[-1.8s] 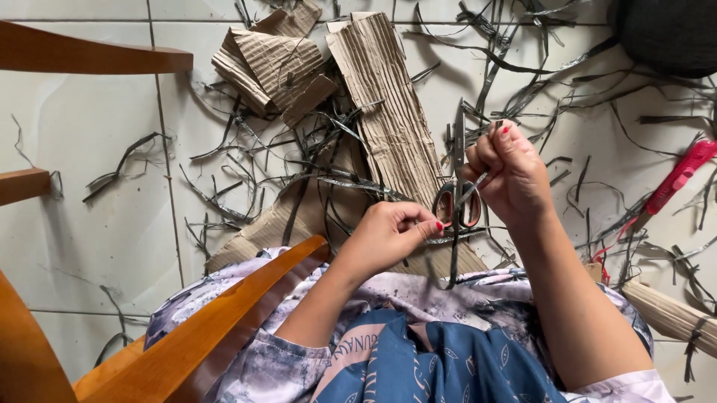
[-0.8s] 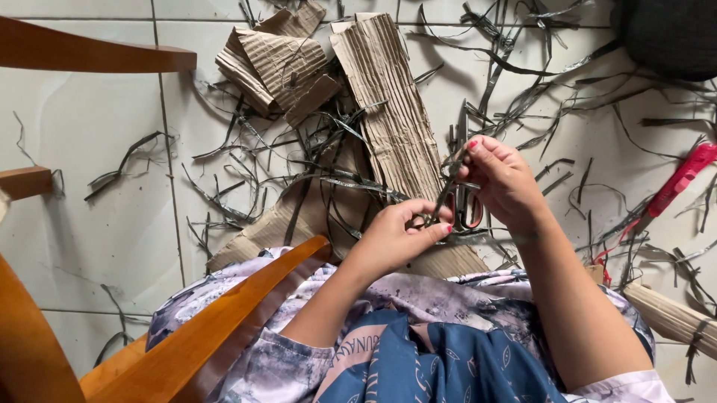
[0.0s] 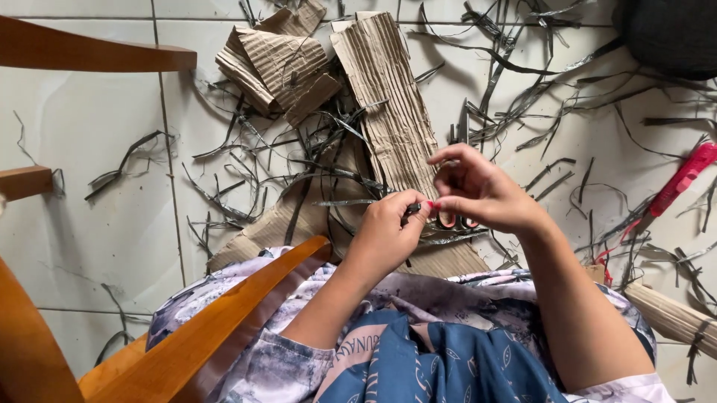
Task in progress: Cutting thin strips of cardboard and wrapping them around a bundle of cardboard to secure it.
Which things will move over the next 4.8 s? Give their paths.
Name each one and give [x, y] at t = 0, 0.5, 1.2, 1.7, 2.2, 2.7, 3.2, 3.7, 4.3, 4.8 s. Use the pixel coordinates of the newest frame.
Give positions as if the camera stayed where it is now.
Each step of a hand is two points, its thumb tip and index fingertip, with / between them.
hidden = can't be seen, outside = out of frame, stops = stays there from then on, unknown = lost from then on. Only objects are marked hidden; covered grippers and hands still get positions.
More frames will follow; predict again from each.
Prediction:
black plastic raffia strip: [419, 208] [421, 265] [422, 181] [440, 168] [438, 209] [387, 228] [402, 201] [411, 179] [419, 192] [423, 195]
left hand: [428, 206]/[431, 214] [424, 277]/[408, 279] [432, 193]/[418, 187] [424, 185]/[417, 166] [471, 292]/[480, 274] [451, 314]/[447, 292] [476, 331]/[473, 309] [453, 229]/[449, 228] [404, 174]/[409, 180] [417, 184]/[415, 171]
right hand: [436, 203]/[428, 158] [495, 137]/[488, 129] [436, 205]/[437, 200] [455, 181]/[456, 177] [469, 179]/[470, 165] [385, 206]/[374, 173] [398, 199]/[398, 200] [412, 192]/[409, 181] [425, 195]/[429, 176] [429, 191]/[430, 181]

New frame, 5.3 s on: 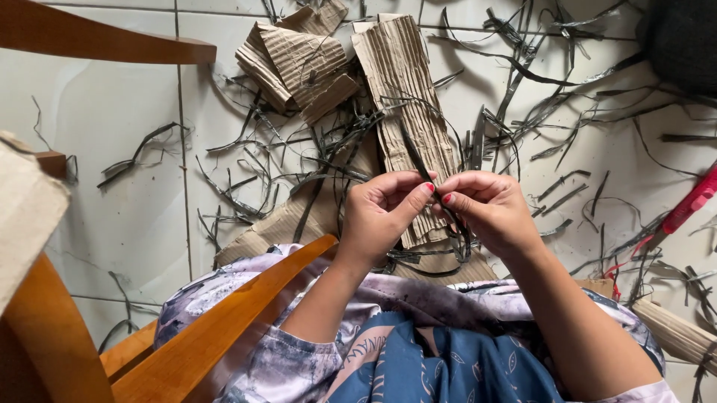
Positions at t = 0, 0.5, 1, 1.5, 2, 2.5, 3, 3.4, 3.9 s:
left hand: [432, 186]/[430, 176] [435, 198]/[428, 184] [428, 194]/[417, 191] [424, 181]/[429, 182] [433, 190]/[428, 182] [434, 194]/[429, 187] [423, 186]/[431, 194] [424, 196]/[429, 194] [431, 204]/[432, 206]
right hand: [442, 197]/[442, 188] [436, 199]/[435, 193] [430, 213]/[431, 197] [438, 202]/[436, 209] [437, 195]/[438, 196] [432, 195]/[439, 201] [435, 196]/[435, 200] [431, 193]/[434, 181] [431, 193]/[429, 192]

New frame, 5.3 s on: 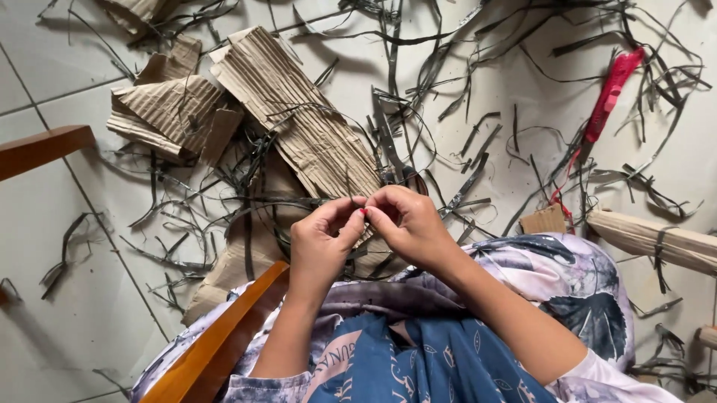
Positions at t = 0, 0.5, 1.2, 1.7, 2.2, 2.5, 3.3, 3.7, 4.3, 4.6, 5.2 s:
black plastic raffia strip: [364, 213] [367, 221] [373, 228] [373, 223] [379, 222] [379, 226] [381, 225] [366, 219] [373, 226] stops
left hand: [360, 217]/[362, 199] [359, 217]/[365, 204] [366, 218]/[368, 218] [359, 213]/[370, 218] [365, 217]/[374, 222] [359, 209]/[354, 204] [354, 213]/[349, 208] [357, 213]/[348, 209] [351, 208]/[346, 208] [350, 207]/[345, 210] [350, 214]/[340, 213]
right hand: [368, 212]/[367, 216] [373, 217]/[376, 221] [373, 218]/[372, 208] [376, 203]/[375, 208] [382, 201]/[378, 206] [377, 212]/[375, 218] [371, 208]/[365, 205] [364, 211]/[362, 201] [368, 199]/[365, 201] [366, 195]/[363, 196] [366, 203]/[363, 200]

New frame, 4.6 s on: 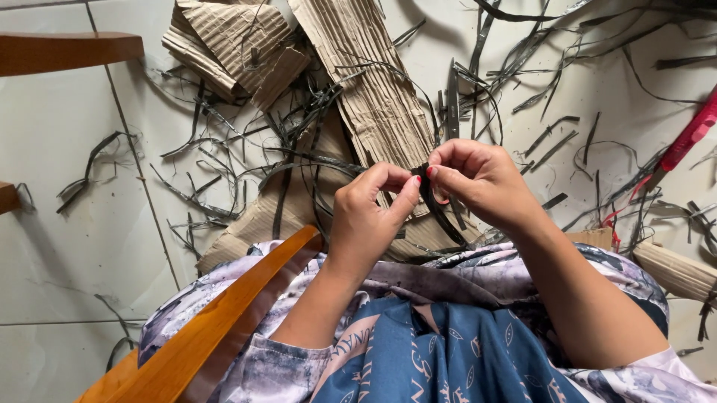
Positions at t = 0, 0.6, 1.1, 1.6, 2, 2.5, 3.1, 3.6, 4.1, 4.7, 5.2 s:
black plastic raffia strip: [435, 206] [430, 205] [423, 183] [427, 194] [427, 194] [424, 194] [422, 197] [421, 194] [421, 194] [420, 210] [423, 204]
left hand: [418, 180]/[412, 183] [416, 188]/[406, 185] [414, 187]/[400, 160] [423, 190]/[425, 171] [420, 188]/[421, 175] [417, 185]/[420, 173] [413, 186]/[419, 173] [414, 187]/[417, 175] [417, 188]/[417, 176] [416, 181]/[417, 183] [405, 170]/[405, 172]
right hand: [432, 173]/[428, 173] [430, 181]/[428, 177] [429, 179]/[429, 173] [432, 181]/[435, 177] [432, 179]/[436, 169] [421, 173]/[427, 157] [428, 173]/[421, 179] [428, 172]/[422, 180] [425, 170]/[429, 164] [427, 178]/[428, 173] [439, 182]/[442, 181]

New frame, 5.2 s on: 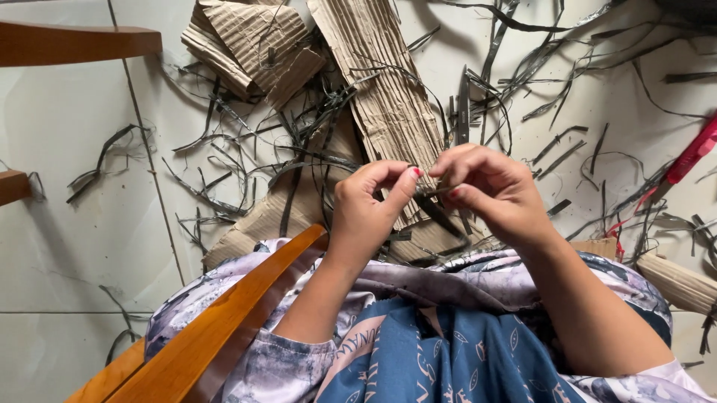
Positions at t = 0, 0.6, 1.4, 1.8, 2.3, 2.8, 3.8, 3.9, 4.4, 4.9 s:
black plastic raffia strip: [431, 207] [413, 197] [433, 173] [405, 184] [467, 206] [439, 201] [429, 195] [429, 197] [428, 191] [431, 181]
left hand: [415, 173]/[415, 175] [353, 142]/[370, 151] [405, 177]/[410, 186] [331, 144]/[344, 159] [444, 297]/[419, 311] [432, 200]/[432, 208] [435, 201]/[433, 203] [435, 204]/[433, 206] [433, 205]/[430, 208] [426, 176]/[429, 174]
right hand: [448, 186]/[450, 185] [448, 213]/[450, 202] [513, 131]/[517, 148] [435, 192]/[437, 182] [496, 106]/[486, 129] [447, 195]/[428, 163] [444, 215]/[436, 189] [443, 211]/[437, 185] [436, 197]/[432, 197] [435, 187]/[431, 183]

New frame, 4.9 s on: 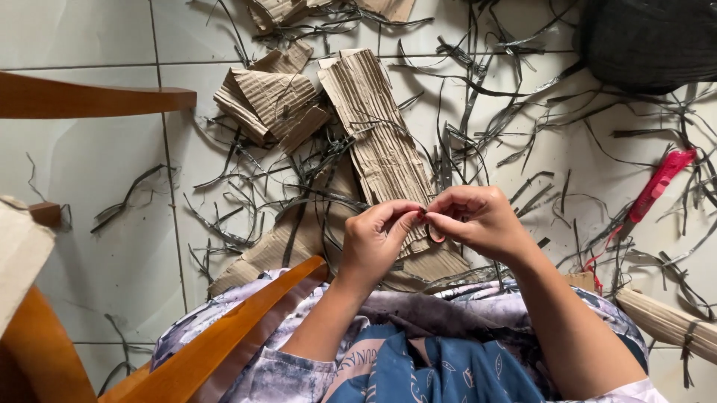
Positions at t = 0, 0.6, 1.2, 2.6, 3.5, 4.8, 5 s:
black plastic raffia strip: [425, 215] [424, 216] [424, 217] [429, 224] [432, 229] stops
right hand: [428, 221]/[424, 217] [431, 223]/[428, 218] [428, 218]/[425, 213] [432, 221]/[429, 215] [434, 221]/[432, 221] [432, 223]/[435, 235] [431, 222]/[435, 233]

